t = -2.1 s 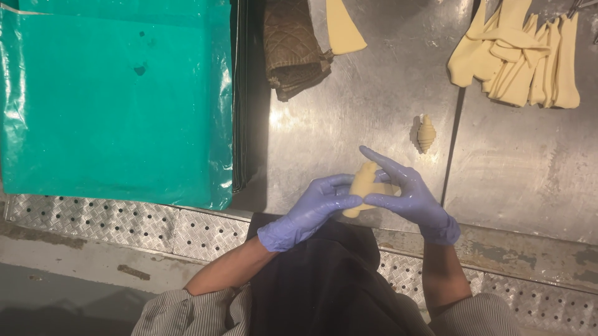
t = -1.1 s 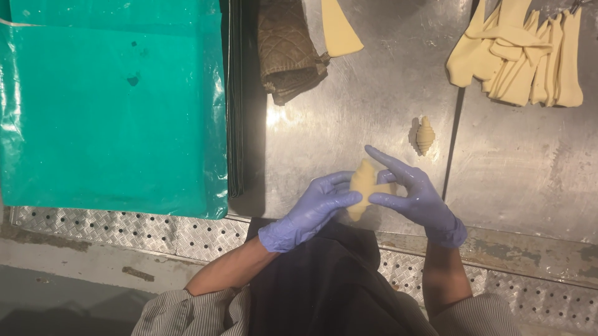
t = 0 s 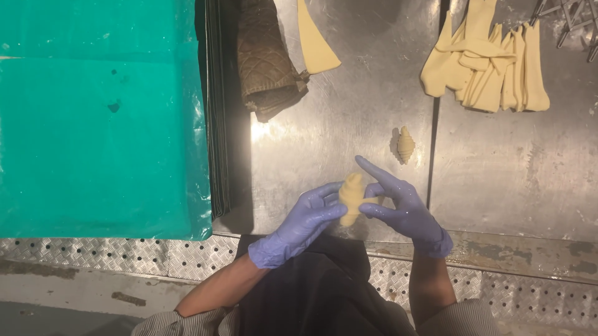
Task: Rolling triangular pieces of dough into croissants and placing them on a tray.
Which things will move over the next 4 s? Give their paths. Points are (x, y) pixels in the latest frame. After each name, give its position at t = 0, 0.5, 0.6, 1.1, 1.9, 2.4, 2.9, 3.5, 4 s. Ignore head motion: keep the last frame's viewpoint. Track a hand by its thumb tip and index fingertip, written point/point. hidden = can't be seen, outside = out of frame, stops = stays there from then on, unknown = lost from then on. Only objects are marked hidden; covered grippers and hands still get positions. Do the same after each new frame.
rolled dough croissant: (351, 198) (351, 201) (352, 201) (347, 200) (348, 195) (344, 193) (343, 195) (280, 161) outside
left hand: (343, 207)/(350, 184) (342, 205)/(351, 187) (343, 205)/(351, 187) (346, 207)/(354, 184) (345, 206)/(346, 178) (343, 204)/(342, 178) (340, 208)/(342, 179) (276, 168)/(285, 145) outside
right hand: (359, 213)/(359, 159) (360, 209)/(361, 159) (362, 207)/(362, 158) (360, 206)/(359, 157) (361, 203)/(358, 156) (358, 198)/(351, 156) (353, 195)/(349, 151) (300, 166)/(299, 132) (339, 165)/(335, 165)

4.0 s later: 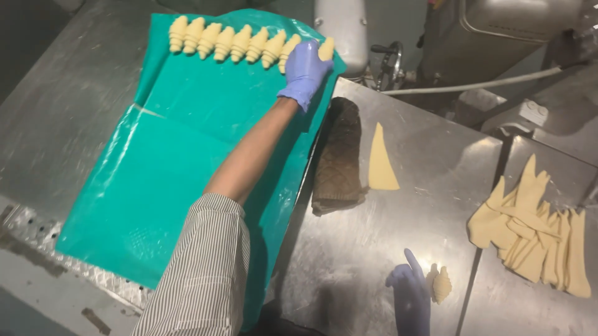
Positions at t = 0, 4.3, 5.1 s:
rolled dough croissant: (325, 51) (172, 59) (172, 59)
dough triangle for a croissant: (381, 164) (398, 163) (389, 302)
right hand: (396, 276)/(393, 275) (397, 186)/(410, 183) (380, 311)/(383, 298)

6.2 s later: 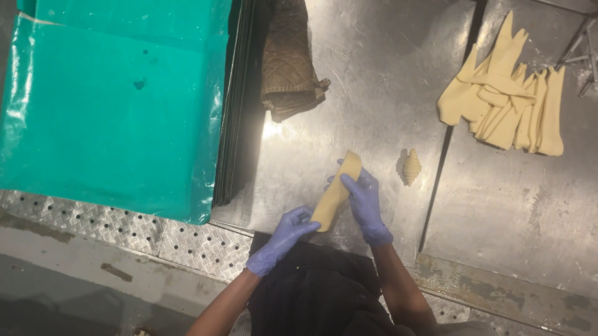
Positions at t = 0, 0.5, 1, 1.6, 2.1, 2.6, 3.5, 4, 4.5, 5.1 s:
dough triangle for a croissant: (336, 192) (318, 192) (318, 183) (320, 165) (321, 159) (320, 169) (321, 172) (319, 172) stops
left hand: (317, 223)/(318, 217) (302, 213)/(294, 208) (326, 235)/(321, 201) (327, 235)/(323, 201) (326, 233)/(322, 201) (315, 225)/(315, 199) (302, 204)/(301, 199) (305, 198)/(307, 189) (299, 210)/(297, 204) (304, 209)/(300, 202)
right hand: (345, 175)/(340, 164) (326, 166)/(323, 161) (326, 153)/(321, 152) (330, 102)/(324, 107) (334, 82)/(328, 92) (348, 119)/(346, 117) (327, 213)/(328, 206) (323, 204)/(324, 198) (317, 216)/(322, 204) (311, 215)/(321, 207)

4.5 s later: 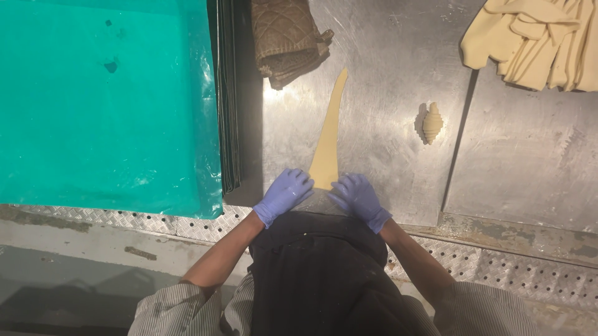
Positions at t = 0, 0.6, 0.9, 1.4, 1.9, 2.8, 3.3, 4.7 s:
left hand: (312, 192)/(309, 185) (317, 190)/(312, 184) (317, 188)/(312, 183) (318, 189)/(311, 182) (316, 183)/(312, 174) (315, 190)/(315, 183) (315, 187)/(317, 177) (321, 178)/(320, 167)
right hand: (331, 196)/(335, 183) (324, 195)/(334, 187) (324, 189)/(335, 185) (322, 186)/(334, 182) (330, 192)/(328, 186) (332, 191)/(331, 181) (328, 190)/(328, 179) (328, 179)/(328, 168)

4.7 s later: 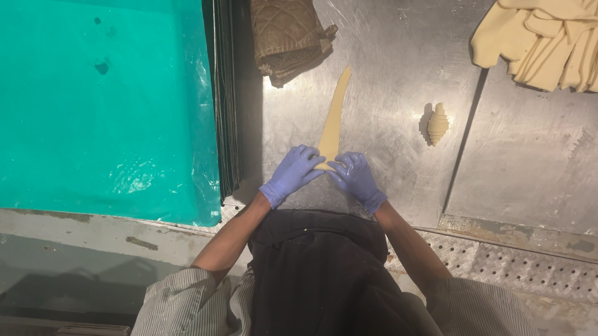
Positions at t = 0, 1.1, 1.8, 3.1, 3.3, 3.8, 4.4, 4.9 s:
dough triangle for a croissant: (330, 140) (332, 133) (347, 146) (398, 157) (398, 160) (400, 164) (405, 161) (408, 160)
left hand: (322, 172)/(322, 161) (326, 161)/(328, 146) (339, 144)/(347, 136) (388, 167)/(393, 147) (391, 168)/(396, 148) (393, 169)/(399, 151) (400, 170)/(406, 142) (404, 171)/(409, 145)
right hand: (330, 173)/(330, 162) (332, 161)/(335, 148) (350, 154)/(352, 113) (410, 172)/(416, 113) (407, 172)/(414, 112) (414, 172)/(419, 115) (420, 170)/(426, 114) (419, 168)/(424, 114)

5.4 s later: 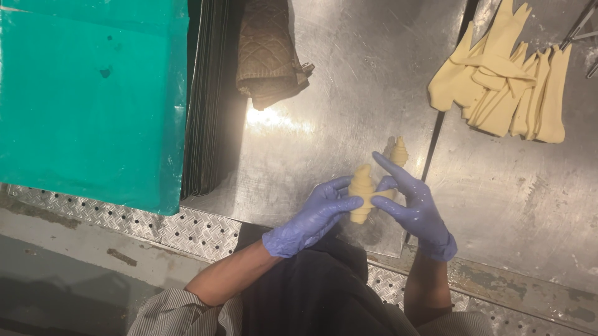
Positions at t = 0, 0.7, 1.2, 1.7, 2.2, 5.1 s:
small rolled dough croissant: (399, 152) (399, 152) (399, 152) (399, 152) (399, 152) (407, 163)
left hand: (359, 200)/(366, 180) (360, 199)/(366, 178) (358, 198)/(366, 178) (356, 200)/(361, 172) (348, 206)/(352, 176) unknown
right hand: (373, 202)/(377, 155) (374, 198)/(383, 154) (376, 197)/(389, 159) (386, 187)/(393, 153) (366, 190)/(379, 154) (395, 168)/(414, 162)

